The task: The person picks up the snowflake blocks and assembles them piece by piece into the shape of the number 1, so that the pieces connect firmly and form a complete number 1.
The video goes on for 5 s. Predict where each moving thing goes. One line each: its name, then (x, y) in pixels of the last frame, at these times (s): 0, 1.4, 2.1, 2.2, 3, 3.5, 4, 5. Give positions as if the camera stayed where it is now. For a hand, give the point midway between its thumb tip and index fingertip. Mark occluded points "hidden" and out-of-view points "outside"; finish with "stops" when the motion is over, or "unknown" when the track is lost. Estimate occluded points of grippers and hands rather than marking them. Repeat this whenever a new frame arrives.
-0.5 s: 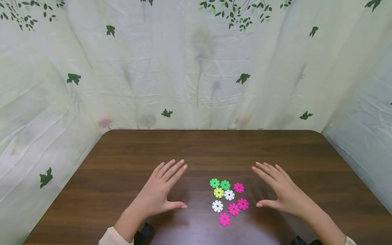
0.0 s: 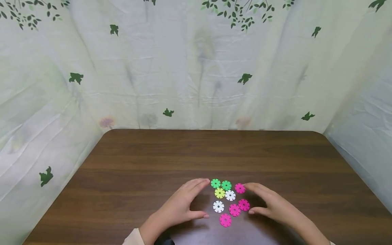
white snowflake block: (219, 207) (215, 192) (216, 185) (217, 186) (217, 187) (212, 191) (206, 185) (206, 183)
pink snowflake block: (244, 205) (241, 195) (227, 184) (226, 184) (226, 185) (221, 189) (214, 182) (214, 184)
pink snowflake block: (240, 189) (240, 189) (240, 189) (240, 189) (240, 189) (240, 189) (240, 189) (234, 180)
left hand: (204, 198) (210, 193) (211, 186) (211, 187) (214, 187) (215, 190) (209, 182) (211, 184)
right hand: (241, 199) (234, 193) (222, 185) (221, 186) (220, 187) (218, 188) (232, 185) (230, 181)

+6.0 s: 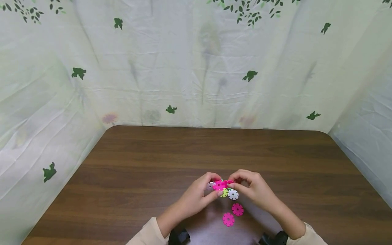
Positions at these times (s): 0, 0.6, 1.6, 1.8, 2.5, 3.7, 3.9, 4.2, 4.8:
white snowflake block: (211, 186) (208, 193) (201, 185) (201, 185) (204, 190) (206, 193) (206, 193) (204, 191) hidden
pink snowflake block: (219, 186) (215, 189) (207, 182) (207, 181) (208, 186) (210, 190) (209, 190) (210, 187) (206, 189)
pink snowflake block: (229, 182) (224, 188) (216, 180) (216, 180) (217, 185) (219, 188) (219, 188) (219, 188) (213, 186)
pink snowflake block: (238, 210) (238, 210) (238, 210) (237, 208) (233, 183) (227, 185) (227, 185) (227, 186) (221, 185)
right hand: (223, 185) (219, 189) (230, 210) (230, 207) (228, 185) (221, 187) (220, 187) (221, 186) (222, 183)

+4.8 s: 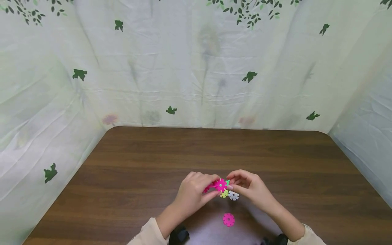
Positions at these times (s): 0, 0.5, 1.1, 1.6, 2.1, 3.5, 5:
pink snowflake block: (206, 189) (200, 182) (199, 184) (201, 185) (203, 188) hidden hidden
pink snowflake block: (213, 186) (205, 177) (206, 180) (207, 181) (208, 184) hidden (200, 185)
pink snowflake block: (221, 185) (213, 175) (213, 178) (215, 179) (216, 183) (214, 189) (207, 179)
white snowflake block: (233, 195) (233, 195) (233, 196) (234, 191) (229, 180) (224, 187) (214, 179)
green snowflake block: (228, 182) (228, 182) (228, 182) (228, 182) (228, 182) hidden (235, 178)
left hand: (215, 186) (208, 177) (209, 180) (210, 181) (212, 184) (218, 188) (208, 180)
right hand: (222, 183) (227, 190) (228, 195) (228, 189) (224, 182) (218, 187) (228, 177)

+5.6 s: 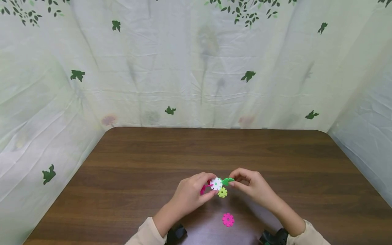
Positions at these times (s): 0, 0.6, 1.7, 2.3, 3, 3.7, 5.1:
white snowflake block: hidden hidden (175, 189) (166, 191) (168, 192) (171, 194) (171, 195)
pink snowflake block: (209, 184) (210, 189) (205, 189) (195, 181) (197, 184) (202, 189) hidden
white snowflake block: (216, 184) (217, 187) (211, 186) (200, 176) (202, 178) (207, 185) hidden
green snowflake block: (228, 181) (226, 185) (220, 184) (209, 172) (211, 176) (216, 183) (214, 188)
pink snowflake block: (228, 220) (228, 220) (228, 220) (228, 220) (228, 207) (226, 182) (221, 186)
left hand: (211, 185) (213, 188) (213, 185) (203, 173) (204, 177) (210, 184) (215, 187)
right hand: (224, 182) (221, 186) (218, 188) (222, 214) (221, 205) (221, 183) (216, 185)

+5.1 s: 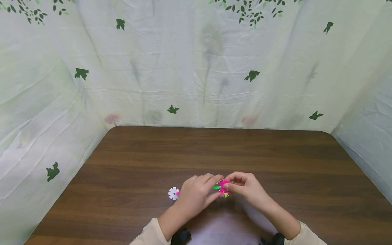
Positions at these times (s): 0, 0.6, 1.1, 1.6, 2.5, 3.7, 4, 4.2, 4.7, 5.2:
white snowflake block: (174, 194) (164, 189) (162, 190) (164, 191) (170, 196) (168, 197) (165, 197) (161, 195) (149, 190) (148, 190)
pink snowflake block: (178, 193) (167, 188) (165, 188) (168, 189) (174, 194) (175, 192) (173, 194) (169, 192) (157, 186) (156, 186)
white snowflake block: hidden hidden hidden (199, 181) (205, 190) hidden hidden hidden hidden hidden
green snowflake block: (216, 187) (202, 173) (199, 171) (204, 177) (210, 185) hidden hidden hidden (191, 175) (189, 173)
pink snowflake block: (224, 186) (210, 171) (207, 168) (211, 174) (219, 184) (217, 185) (216, 188) (212, 182) (195, 168) (193, 168)
yellow snowflake block: (225, 194) (225, 194) (225, 191) (228, 179) (228, 181) (225, 184) (223, 186) (218, 181) (202, 166) (200, 165)
left hand: (218, 186) (203, 171) (201, 168) (205, 175) (214, 184) (217, 184) (217, 187) (212, 182) (196, 168) (195, 167)

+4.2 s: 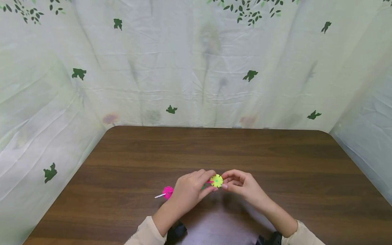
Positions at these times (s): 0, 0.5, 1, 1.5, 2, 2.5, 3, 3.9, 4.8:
white snowflake block: (160, 195) (148, 191) (146, 191) (150, 192) (156, 195) (156, 194) (158, 194) (185, 195) (223, 231)
pink snowflake block: (168, 193) (156, 187) (154, 187) (158, 188) (164, 192) (165, 192) (166, 192) (193, 191) (223, 219)
pink snowflake block: hidden hidden hidden hidden hidden hidden hidden (198, 186) (224, 210)
pink snowflake block: hidden hidden hidden hidden hidden hidden hidden (203, 182) (225, 201)
white snowflake block: hidden hidden hidden hidden hidden hidden hidden (209, 179) (225, 191)
green snowflake block: hidden (189, 175) (188, 173) (193, 179) (201, 186) (202, 187) (204, 188) (217, 175) (226, 182)
pink snowflake block: (211, 182) (194, 168) (192, 168) (198, 173) (206, 181) (208, 184) (209, 184) (225, 173) (226, 173)
yellow snowflake block: (217, 181) (201, 166) (199, 165) (205, 171) (214, 179) (215, 182) (216, 182) (233, 169) (225, 165)
green snowflake block: (219, 182) (219, 182) (220, 184) (224, 177) (225, 176) (224, 180) (226, 180) (242, 166) (227, 157)
left hand: (211, 182) (195, 168) (193, 167) (200, 173) (208, 180) (210, 184) (211, 183) (198, 181) (218, 188)
right hand: (216, 183) (216, 180) (213, 184) (219, 176) (221, 177) (220, 181) (215, 180) (229, 169) (221, 158)

